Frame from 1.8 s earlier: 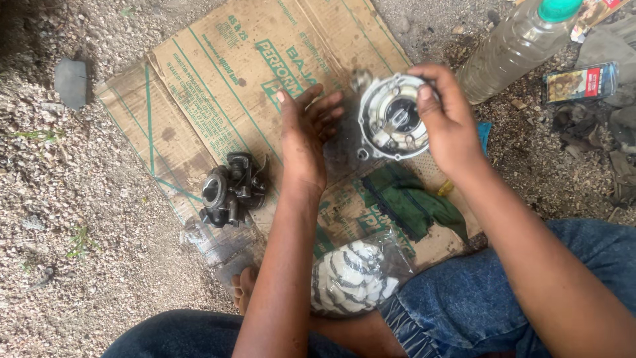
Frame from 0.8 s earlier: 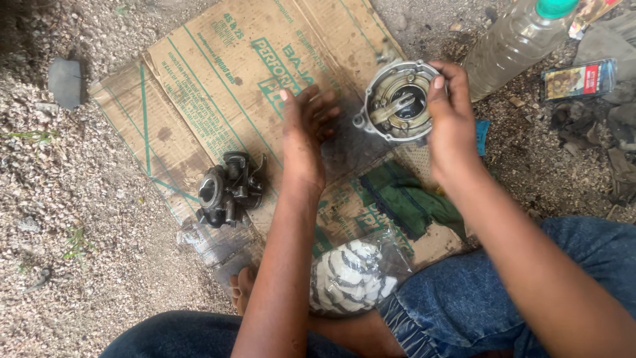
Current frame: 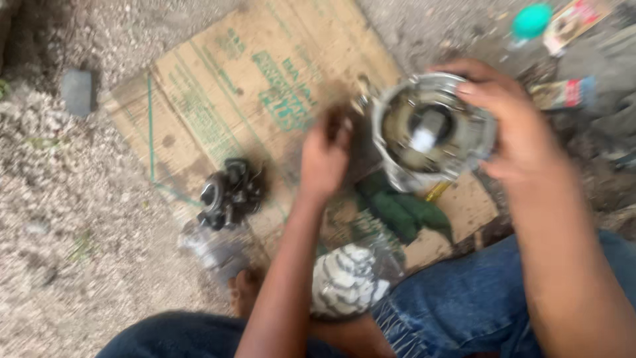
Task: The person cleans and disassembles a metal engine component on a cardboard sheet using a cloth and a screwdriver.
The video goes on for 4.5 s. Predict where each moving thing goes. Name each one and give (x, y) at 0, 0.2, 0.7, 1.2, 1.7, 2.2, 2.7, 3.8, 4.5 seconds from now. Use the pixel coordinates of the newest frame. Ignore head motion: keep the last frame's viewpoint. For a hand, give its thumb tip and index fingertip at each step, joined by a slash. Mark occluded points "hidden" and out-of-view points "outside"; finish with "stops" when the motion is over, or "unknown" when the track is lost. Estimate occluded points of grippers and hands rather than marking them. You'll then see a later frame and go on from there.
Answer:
round silver metal engine housing: (432, 129) (624, 83) (589, 64) (536, 19) (595, 19) (601, 26) (547, 16) (587, 44) (593, 34)
clear plastic bottle with green cap: (502, 58) (502, 58) (428, 59) (324, 129) (327, 136) (326, 139) (321, 136) stops
left hand: (350, 119)/(346, 104) (450, 136)/(402, 90) (448, 91)/(403, 45) (352, 142)/(314, 120) (344, 153)/(314, 109) (339, 152)/(307, 109) (337, 148)/(305, 108) stops
right hand: (468, 91)/(439, 75) (580, 85)/(554, 56) (627, 54)/outside (526, 60)/(534, 24) (555, 48)/(560, 17) (577, 59)/(561, 36) (546, 51)/(520, 33) (605, 47)/(586, 28) (618, 32)/outside

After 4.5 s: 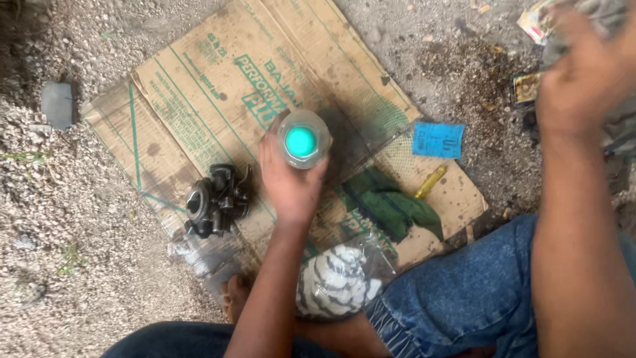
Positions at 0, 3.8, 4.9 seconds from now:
round silver metal engine housing: (586, 18) (574, 41) hidden
clear plastic bottle with green cap: (303, 140) (241, 88) (241, 88)
left hand: (326, 153)/(283, 117) (265, 124)/(188, 125) (314, 134)/(302, 98)
right hand: (613, 15)/outside (570, 30)/outside unknown

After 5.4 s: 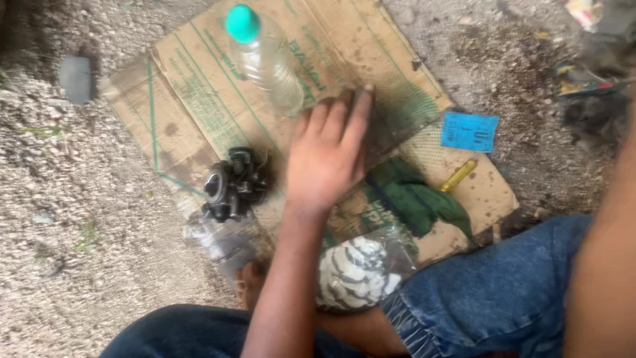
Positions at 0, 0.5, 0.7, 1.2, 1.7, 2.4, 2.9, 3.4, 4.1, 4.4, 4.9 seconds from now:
round silver metal engine housing: hidden (621, 29) (615, 37) (360, 141) (503, 28) (533, 54) (561, 39) (574, 34) (364, 129) (367, 129) (352, 114)
dark green cloth rag: (415, 198) (415, 198) (415, 198) (415, 198) (415, 198) (415, 198) (415, 198) (415, 198) (415, 198) (439, 192) (348, 73)
left hand: (353, 135)/(361, 84) (357, 134)/(353, 108) (348, 122)/(345, 109) (352, 132)/(344, 117) (355, 117)/(339, 94) (345, 111)/(337, 95) (341, 114)/(335, 98) (351, 118)/(344, 98) (336, 130)/(327, 114) (341, 125)/(331, 118) (373, 158)/(314, 108)

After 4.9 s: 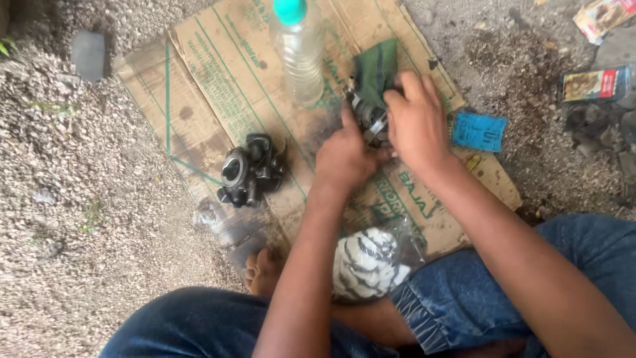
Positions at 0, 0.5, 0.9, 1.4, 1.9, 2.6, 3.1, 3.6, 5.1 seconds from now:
round silver metal engine housing: (376, 111) (385, 105) (388, 113) (395, 118) (397, 107) (372, 114) (382, 107) (388, 106) (386, 103)
dark green cloth rag: (379, 72) (377, 82) (426, 79) (360, 92) (339, 101) (343, 88) (375, 63) (370, 96) (364, 96)
left hand: (394, 154)/(338, 104) (381, 147)/(342, 95) (401, 154)/(341, 95) (403, 151)/(341, 100) (397, 150)/(369, 130) (398, 141)/(343, 108) (392, 139)/(339, 100) (386, 140)/(341, 97) (387, 140)/(346, 107)
right hand: (391, 112)/(390, 102) (384, 139)/(375, 133) (459, 71)/(454, 82) (363, 91)/(346, 78) (346, 70)/(346, 65) (357, 47)/(361, 50) (381, 91)/(385, 88) (393, 137)/(390, 131) (379, 123)/(387, 119)

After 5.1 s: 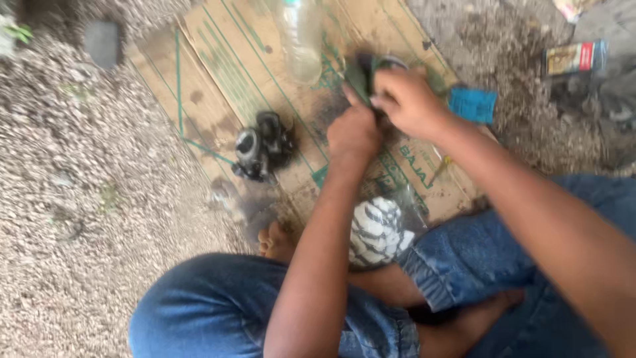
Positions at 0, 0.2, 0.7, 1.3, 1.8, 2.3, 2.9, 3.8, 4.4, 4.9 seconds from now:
round silver metal engine housing: (383, 87) (392, 88) (416, 100) (405, 94) (407, 102) (399, 105) (397, 97) (416, 66) (437, 48) (457, 42)
dark green cloth rag: (364, 78) (382, 98) (542, 52) (464, 93) (482, 67) (426, 103) (421, 76) (443, 67) (417, 97) (411, 93)
left hand: (384, 122)/(346, 92) (389, 131)/(361, 107) (383, 111)/(373, 104) (371, 105)/(369, 82) (366, 78)/(361, 85) (382, 109)/(358, 89) (384, 115)/(349, 93) (381, 99)/(376, 27) (409, 83)/(414, 31) (418, 82)/(445, 27)
right hand: (377, 103)/(385, 98) (404, 118)/(409, 112) (561, 49)/(559, 44) (483, 60)/(475, 72) (510, 44)/(503, 48) (438, 99)/(438, 101) (439, 76)/(444, 80) (460, 63)/(447, 61) (450, 79)/(430, 73) (428, 83)/(409, 81)

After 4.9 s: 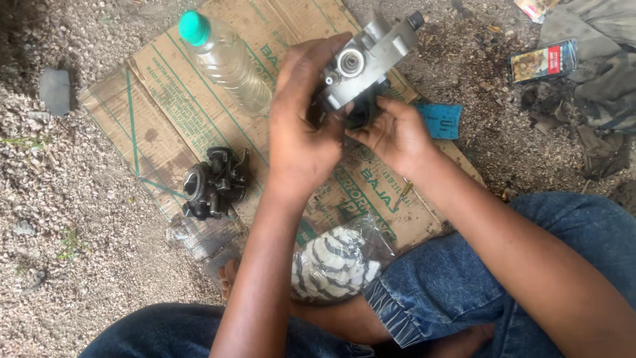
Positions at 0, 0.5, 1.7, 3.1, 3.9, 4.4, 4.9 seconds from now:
round silver metal engine housing: (368, 64) (388, 75) (387, 83) (319, 111) (321, 114) (327, 115) (335, 118)
dark green cloth rag: (364, 107) hidden hidden (389, 121) (373, 147) (384, 107) hidden
left hand: (339, 109)/(344, 52) (342, 122)/(373, 60) (365, 122)/(367, 67) (328, 153)/(313, 145) (332, 151)/(283, 91) (339, 155)/(290, 93) (343, 159)/(299, 95)
right hand: (378, 96)/(361, 95) (381, 91)/(360, 90) (376, 105)/(370, 87) (399, 113)/(410, 95) (380, 122)/(377, 122) (395, 103)/(390, 106) (378, 116)/(373, 104)

